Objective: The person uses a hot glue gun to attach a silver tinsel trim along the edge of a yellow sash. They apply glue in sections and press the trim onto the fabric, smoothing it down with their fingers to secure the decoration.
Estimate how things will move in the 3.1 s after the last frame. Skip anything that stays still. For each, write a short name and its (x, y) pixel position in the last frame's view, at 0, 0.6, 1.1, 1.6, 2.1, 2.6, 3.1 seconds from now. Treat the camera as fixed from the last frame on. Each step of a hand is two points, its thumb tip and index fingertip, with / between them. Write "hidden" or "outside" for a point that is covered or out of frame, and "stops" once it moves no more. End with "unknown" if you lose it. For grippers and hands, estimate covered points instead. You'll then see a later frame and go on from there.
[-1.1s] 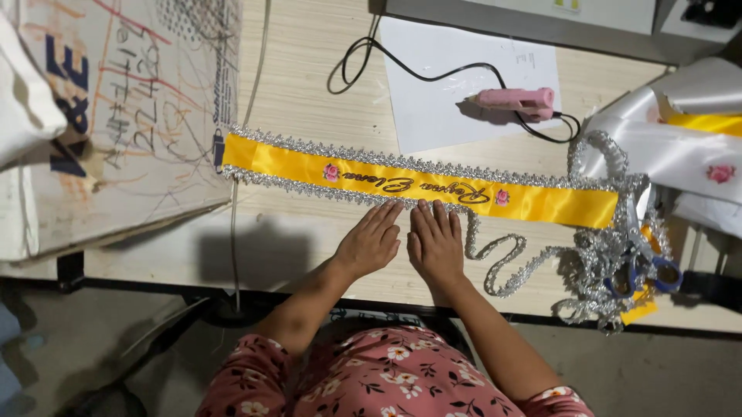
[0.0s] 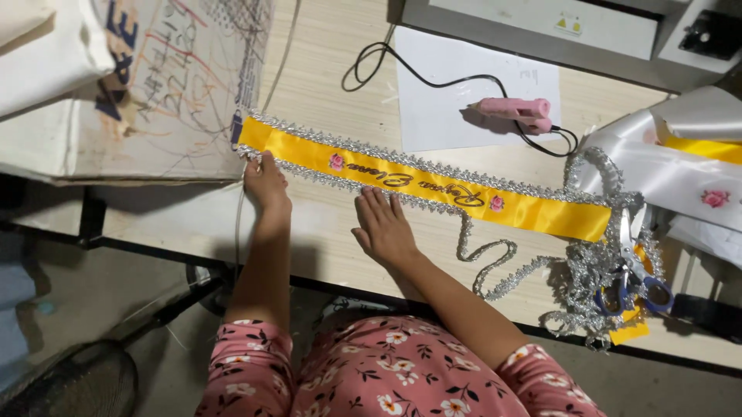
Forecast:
yellow satin sash with lettering: (420, 184) (418, 183) (398, 163) stops
silver tinsel trim: (465, 234) (465, 234) (449, 227) (472, 215) (479, 212) (482, 211) (486, 208)
left hand: (265, 153)/(268, 159) (260, 132)/(264, 138) (251, 147)/(251, 141) (411, 203)/(424, 184) (411, 203)/(432, 189) stops
right hand: (357, 229)/(363, 197) (381, 230)/(390, 199) (446, 238)/(465, 221) (478, 216)/(478, 215) (475, 210)/(482, 214) (478, 208)/(488, 214) (484, 205)/(496, 211)

